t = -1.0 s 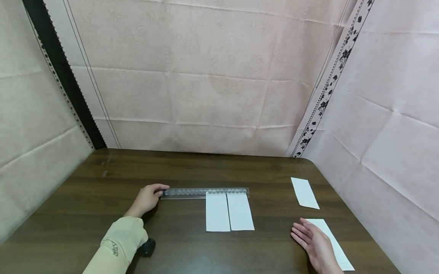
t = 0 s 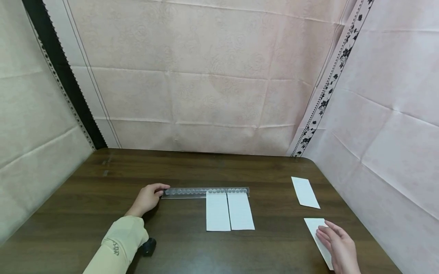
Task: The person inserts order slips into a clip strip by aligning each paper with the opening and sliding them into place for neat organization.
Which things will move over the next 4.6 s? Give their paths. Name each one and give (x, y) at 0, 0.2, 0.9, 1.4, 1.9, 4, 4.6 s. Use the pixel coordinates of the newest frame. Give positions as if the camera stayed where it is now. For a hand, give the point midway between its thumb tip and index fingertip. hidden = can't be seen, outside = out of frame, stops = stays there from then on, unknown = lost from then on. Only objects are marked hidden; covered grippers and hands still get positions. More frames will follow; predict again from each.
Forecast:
white lined paper slip: (329, 243) (329, 243) (328, 243) (326, 240) (326, 245) (286, 218) (278, 216)
right hand: (321, 223) (323, 226) (320, 237) (322, 242) (320, 243) (286, 222) (279, 220)

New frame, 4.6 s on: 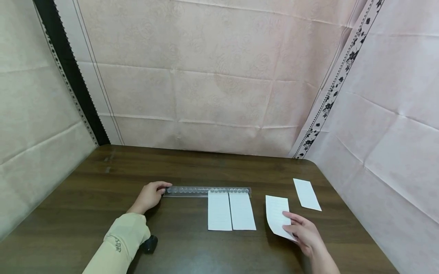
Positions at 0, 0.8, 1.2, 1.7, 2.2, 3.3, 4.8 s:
white lined paper slip: (279, 218) (270, 215) (264, 213) (257, 211) (249, 209) (232, 207) (215, 206)
right hand: (280, 221) (272, 217) (266, 215) (258, 214) (250, 212) (235, 210) (218, 208)

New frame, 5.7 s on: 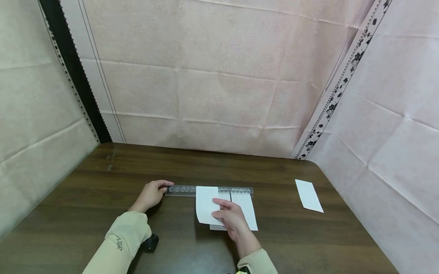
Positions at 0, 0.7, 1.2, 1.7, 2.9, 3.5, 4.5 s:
white lined paper slip: (209, 205) (201, 204) (196, 204) (191, 204) (179, 203) (178, 205) (175, 206)
right hand: (211, 208) (203, 206) (198, 205) (193, 205) (182, 204) (180, 207) (177, 208)

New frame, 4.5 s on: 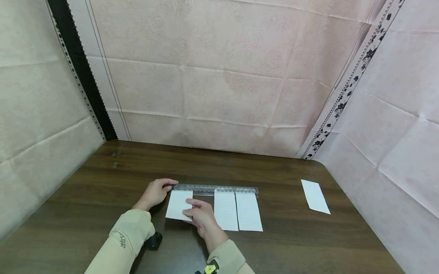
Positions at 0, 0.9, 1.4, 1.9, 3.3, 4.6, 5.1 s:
white lined paper slip: (180, 205) (180, 202) (181, 200) (183, 201) (194, 201) (200, 201) (200, 204)
right hand: (182, 207) (181, 203) (182, 204) (185, 204) (196, 205) (202, 205) (203, 204)

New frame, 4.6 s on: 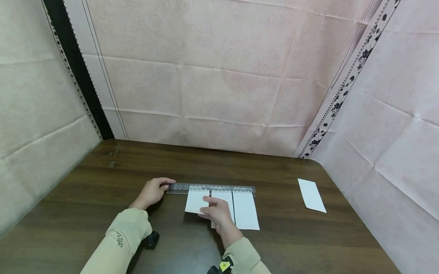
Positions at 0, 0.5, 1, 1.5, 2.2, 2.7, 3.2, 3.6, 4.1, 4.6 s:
right hand: (200, 204) (200, 203) (210, 199) (218, 199) (232, 200) (242, 199) (250, 199) (254, 199) (263, 199) (273, 199)

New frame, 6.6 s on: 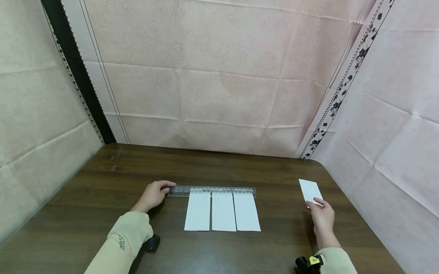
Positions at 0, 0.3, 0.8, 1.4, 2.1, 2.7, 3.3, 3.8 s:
white lined paper slip: (313, 196) (313, 196) (312, 195) (312, 195) (314, 198) (313, 196) (309, 196) (303, 195)

